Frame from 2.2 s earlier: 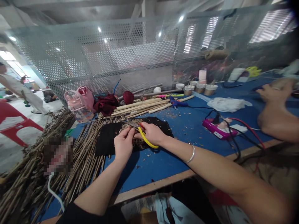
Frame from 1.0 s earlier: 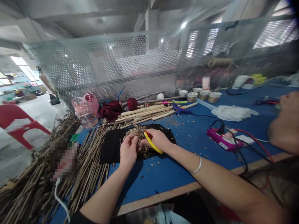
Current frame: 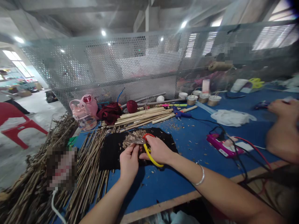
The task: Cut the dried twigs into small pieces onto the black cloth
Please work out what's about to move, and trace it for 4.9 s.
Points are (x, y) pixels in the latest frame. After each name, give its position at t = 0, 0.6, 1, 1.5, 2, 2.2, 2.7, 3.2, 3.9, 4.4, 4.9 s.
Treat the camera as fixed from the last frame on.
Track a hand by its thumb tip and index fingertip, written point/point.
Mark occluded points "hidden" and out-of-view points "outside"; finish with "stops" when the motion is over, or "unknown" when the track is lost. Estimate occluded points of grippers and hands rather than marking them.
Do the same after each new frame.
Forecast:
left hand: (139, 145)/(142, 145) (137, 145)/(140, 144) (140, 146)/(143, 148) (135, 142)/(137, 141) (138, 142)/(139, 144) (140, 143)/(140, 142) (137, 142)/(139, 142) (137, 144)/(140, 143) (137, 144)/(140, 145) (137, 142)/(135, 141) (137, 143)/(135, 143)
right hand: (140, 157)/(146, 145) (140, 152)/(147, 146) (141, 154)/(147, 146) (142, 149)/(150, 147) (142, 153)/(148, 142) (143, 150)/(148, 139) (138, 156)/(142, 138) (136, 155)/(143, 143) (136, 152)/(144, 143) (137, 154)/(142, 142) (136, 154)/(143, 145)

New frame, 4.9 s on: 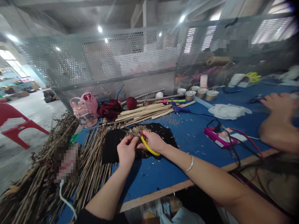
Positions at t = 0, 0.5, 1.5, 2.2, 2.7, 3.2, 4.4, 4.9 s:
short dried twig: (134, 137) (134, 136) (128, 132) (134, 136) stops
left hand: (137, 137)/(136, 137) (136, 137)/(135, 136) (132, 133)/(132, 131) (138, 137)/(138, 134) (137, 137)/(138, 135) (136, 137)/(136, 133) (138, 137)/(139, 136) (136, 137)/(138, 135)
right hand: (137, 148)/(144, 139) (138, 144)/(145, 139) (139, 141)/(143, 132) (135, 147)/(141, 136) (136, 148)/(141, 135) (137, 143)/(144, 137) (138, 148)/(142, 133) (137, 143)/(144, 135)

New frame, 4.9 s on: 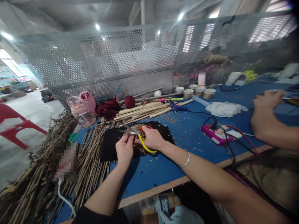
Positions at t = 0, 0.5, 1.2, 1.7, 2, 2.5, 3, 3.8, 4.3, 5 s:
scissors with yellow and red handles: (139, 134) (140, 134) (140, 132) (144, 127) (140, 133) (139, 134) (139, 133) (141, 132) (140, 134) (153, 133)
left hand: (134, 135)/(136, 133) (136, 135)/(138, 133) (135, 135)/(136, 135) (133, 133)/(133, 131) (132, 133)/(133, 132) (133, 134)/(135, 132) (133, 134)/(135, 133) (131, 133)/(131, 130) (134, 136)/(137, 137) (150, 160)/(151, 164)
right hand: (135, 141)/(142, 133) (135, 144)/(141, 133) (137, 140)/(144, 135) (140, 137)/(142, 125) (138, 147)/(140, 130) (136, 147)/(138, 131) (136, 146)/(139, 129) (137, 139)/(143, 133) (136, 141)/(143, 133) (149, 137)/(155, 136)

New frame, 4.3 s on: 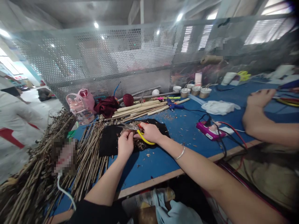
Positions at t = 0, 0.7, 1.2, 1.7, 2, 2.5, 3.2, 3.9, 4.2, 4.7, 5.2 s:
scissors with yellow and red handles: (138, 130) (150, 129) (150, 129) (141, 124) (137, 129) (140, 131) (139, 130) stops
short dried twig: hidden hidden hidden (123, 121) (125, 122) (124, 123) (127, 127) (130, 132) (128, 130) (128, 128) (129, 131)
left hand: (132, 132)/(135, 133) (147, 155)/(148, 158) (131, 127)/(131, 129) (124, 124)/(128, 121) (125, 126)/(128, 119) (122, 125)/(124, 122) (128, 127)/(130, 129) (132, 130)/(134, 131) (132, 129)/(133, 130) (131, 128)/(129, 128) (132, 130)/(131, 131)
right hand: (134, 136)/(141, 129) (147, 133)/(152, 133) (147, 133)/(151, 131) (136, 129)/(136, 129) (130, 137)/(133, 133) (132, 137)/(135, 134) (135, 141)/(138, 128) (134, 141)/(141, 131) (133, 141)/(141, 132) (134, 137)/(141, 133) (134, 141)/(139, 130)

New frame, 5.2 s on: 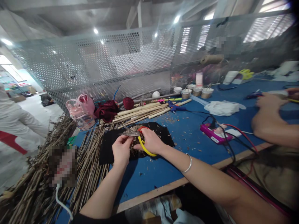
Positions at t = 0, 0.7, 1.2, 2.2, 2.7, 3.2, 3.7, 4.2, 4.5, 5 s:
scissors with yellow and red handles: (139, 136) (139, 136) (139, 136) (139, 137) (140, 137) (141, 132) (142, 133) (144, 129) stops
left hand: (133, 136)/(131, 136) (132, 135)/(130, 134) (132, 135)/(133, 135) (130, 136)/(132, 138) (128, 135)/(132, 139) (134, 137)/(137, 143) (138, 141)/(139, 140) (132, 137)/(132, 131) (139, 140)/(140, 140) (141, 142)/(142, 146)
right hand: (134, 147)/(140, 135) (134, 143)/(141, 137) (135, 145)/(141, 136) (134, 144)/(142, 138) (134, 143)/(142, 140) (139, 139)/(144, 137) stops

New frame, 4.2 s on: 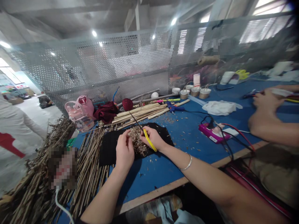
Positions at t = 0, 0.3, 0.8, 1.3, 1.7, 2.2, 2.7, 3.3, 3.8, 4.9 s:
scissors with yellow and red handles: (144, 130) (143, 131) (144, 130) (142, 131) (138, 136) (138, 137) stops
short dried twig: hidden hidden (139, 141) (129, 136) (123, 135) stops
left hand: (132, 138)/(132, 132) (138, 141)/(140, 141) (140, 142)/(142, 147) (132, 137)/(134, 138) (125, 135)/(128, 136) (128, 138)/(131, 139) (128, 138)/(132, 142) (127, 136)/(130, 137) (126, 136)/(130, 141) (127, 136)/(130, 141)
right hand: (140, 139)/(142, 137) (140, 140)/(141, 137) (140, 140)/(142, 137) (137, 140)/(143, 139) (135, 150)/(137, 136) (134, 152)/(138, 136) (133, 151)/(140, 139) (134, 145)/(142, 142) (135, 151)/(139, 138) (134, 147)/(141, 143)

